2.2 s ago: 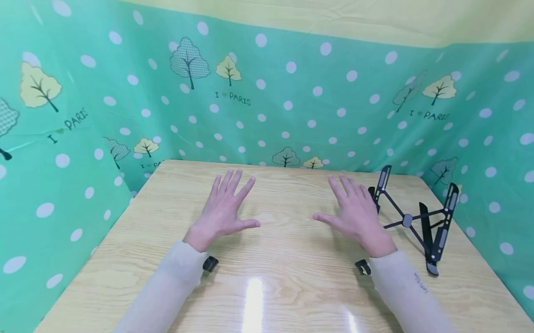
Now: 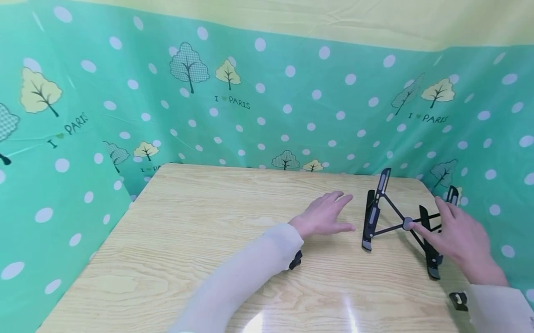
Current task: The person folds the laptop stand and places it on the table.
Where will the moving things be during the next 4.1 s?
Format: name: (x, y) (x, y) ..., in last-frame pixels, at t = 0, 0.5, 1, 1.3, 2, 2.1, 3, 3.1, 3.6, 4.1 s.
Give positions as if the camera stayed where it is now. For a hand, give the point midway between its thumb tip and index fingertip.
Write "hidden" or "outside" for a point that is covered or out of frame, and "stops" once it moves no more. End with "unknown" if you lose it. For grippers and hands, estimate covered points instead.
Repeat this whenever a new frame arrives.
black folding laptop stand: (407, 223) (407, 223) (407, 223) (408, 223) (407, 223) (407, 222) (398, 221) (397, 221) (393, 221) (391, 220)
left hand: (353, 213) (365, 214) (372, 215) (373, 215) (372, 210) (372, 210) (365, 208) (364, 208) (360, 208) (358, 205)
right hand: (426, 210) (443, 211) (449, 213) (449, 213) (450, 215) (450, 216) (438, 215) (436, 215) (432, 214) (428, 211)

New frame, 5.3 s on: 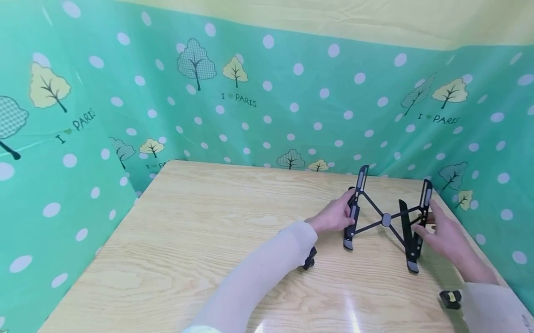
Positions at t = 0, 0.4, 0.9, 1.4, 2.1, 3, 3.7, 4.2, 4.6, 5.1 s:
black folding laptop stand: (386, 219) (381, 218) (375, 216) (368, 214) (358, 212) (347, 210) (338, 210) (332, 209) (326, 209) (320, 208)
left hand: (354, 205) (349, 205) (342, 203) (336, 202) (327, 201) (315, 200) (307, 199) (300, 200) (294, 199) (288, 199)
right hand: (421, 212) (416, 210) (409, 208) (402, 205) (391, 203) (379, 201) (370, 199) (362, 198) (357, 196) (351, 196)

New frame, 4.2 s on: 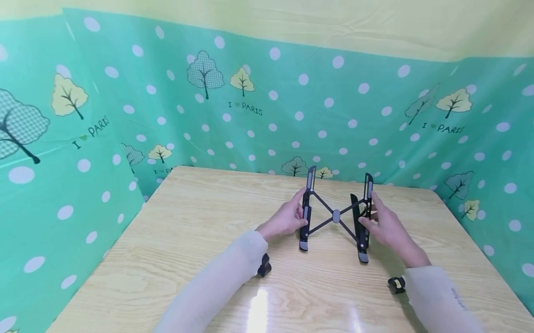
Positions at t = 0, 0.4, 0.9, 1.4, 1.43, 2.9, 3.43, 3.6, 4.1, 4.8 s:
black folding laptop stand: (336, 216) (330, 215) (325, 214) (319, 214) (319, 214) (302, 211) (296, 211) stops
left hand: (304, 206) (298, 205) (293, 205) (287, 204) (287, 205) (269, 203) (264, 202) (261, 202) stops
right hand: (366, 205) (361, 203) (355, 203) (349, 202) (348, 202) (329, 199) (323, 198) stops

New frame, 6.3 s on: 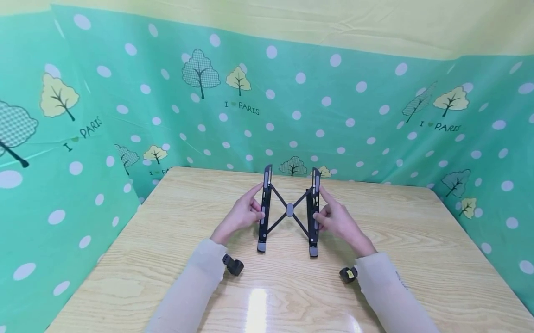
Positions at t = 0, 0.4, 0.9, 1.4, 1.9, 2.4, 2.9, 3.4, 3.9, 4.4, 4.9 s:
left hand: (259, 200) (262, 202) (266, 204) (268, 204) (268, 204) (270, 205) (273, 206) (273, 206) (274, 209) (275, 209) (279, 210)
right hand: (315, 201) (310, 203) (306, 203) (302, 203) (296, 203) (289, 204) (287, 204) (287, 204) (288, 205) (290, 208) (295, 198)

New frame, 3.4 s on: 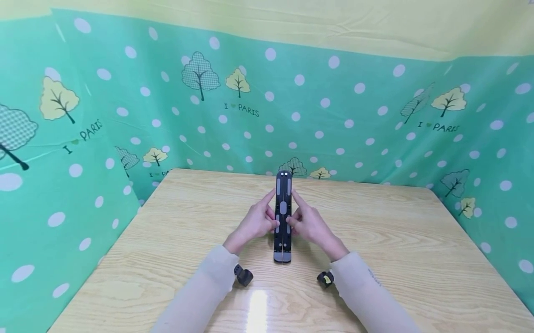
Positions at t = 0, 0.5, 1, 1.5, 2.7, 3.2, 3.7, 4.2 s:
left hand: (273, 207) (274, 210) (275, 210) (279, 211) (277, 240) (276, 239) (271, 237) (271, 240)
right hand: (287, 205) (288, 206) (289, 209) (295, 199) (290, 181) (296, 182) (303, 183) (305, 185)

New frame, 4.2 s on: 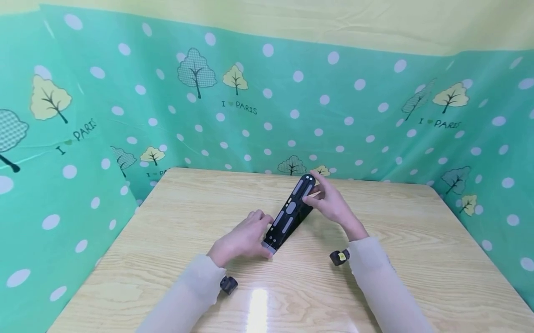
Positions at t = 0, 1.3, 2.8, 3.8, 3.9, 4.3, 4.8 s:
left hand: (270, 240) (254, 230) (247, 232) (250, 216) stops
right hand: (304, 184) (307, 194) (314, 192) (319, 204) (318, 205) (320, 199) (319, 204)

